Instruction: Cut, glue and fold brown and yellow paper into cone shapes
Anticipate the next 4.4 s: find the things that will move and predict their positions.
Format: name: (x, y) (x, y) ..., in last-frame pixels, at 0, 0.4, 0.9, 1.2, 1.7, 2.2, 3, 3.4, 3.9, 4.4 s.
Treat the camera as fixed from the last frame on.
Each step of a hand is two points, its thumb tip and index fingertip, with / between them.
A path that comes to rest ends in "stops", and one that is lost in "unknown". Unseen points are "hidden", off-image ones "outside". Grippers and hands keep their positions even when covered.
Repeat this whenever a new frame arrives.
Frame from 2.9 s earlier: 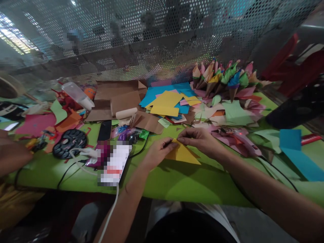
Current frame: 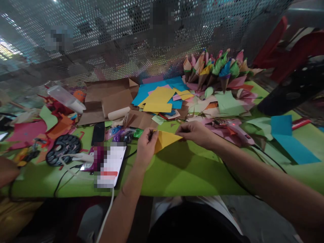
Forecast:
folded yellow paper triangle: (165, 140) (164, 139) (167, 142) (171, 140) (176, 141) (167, 134) (168, 136) (171, 139) (174, 141) (176, 144)
left hand: (158, 131)/(157, 134) (156, 131)/(156, 133) (163, 134)/(163, 136) (169, 137)/(166, 139) (170, 143)/(170, 144) (164, 133)/(161, 133) (166, 136)/(164, 142) (167, 140)/(168, 143) (168, 142)/(169, 143) (170, 144)/(171, 147)
right hand: (175, 137)/(176, 139) (174, 129)/(173, 134) (170, 140)/(171, 140) (171, 135)/(174, 138) (171, 134)/(173, 134) (172, 131)/(176, 131) (172, 133)/(173, 137) (171, 133)/(174, 138) (170, 132)/(173, 134) (172, 130)/(174, 133)

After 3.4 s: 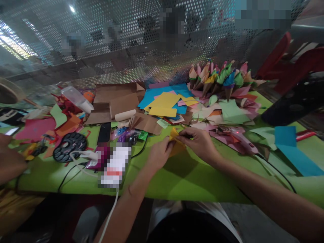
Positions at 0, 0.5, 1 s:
folded yellow paper triangle: (176, 142) (178, 145) (180, 148)

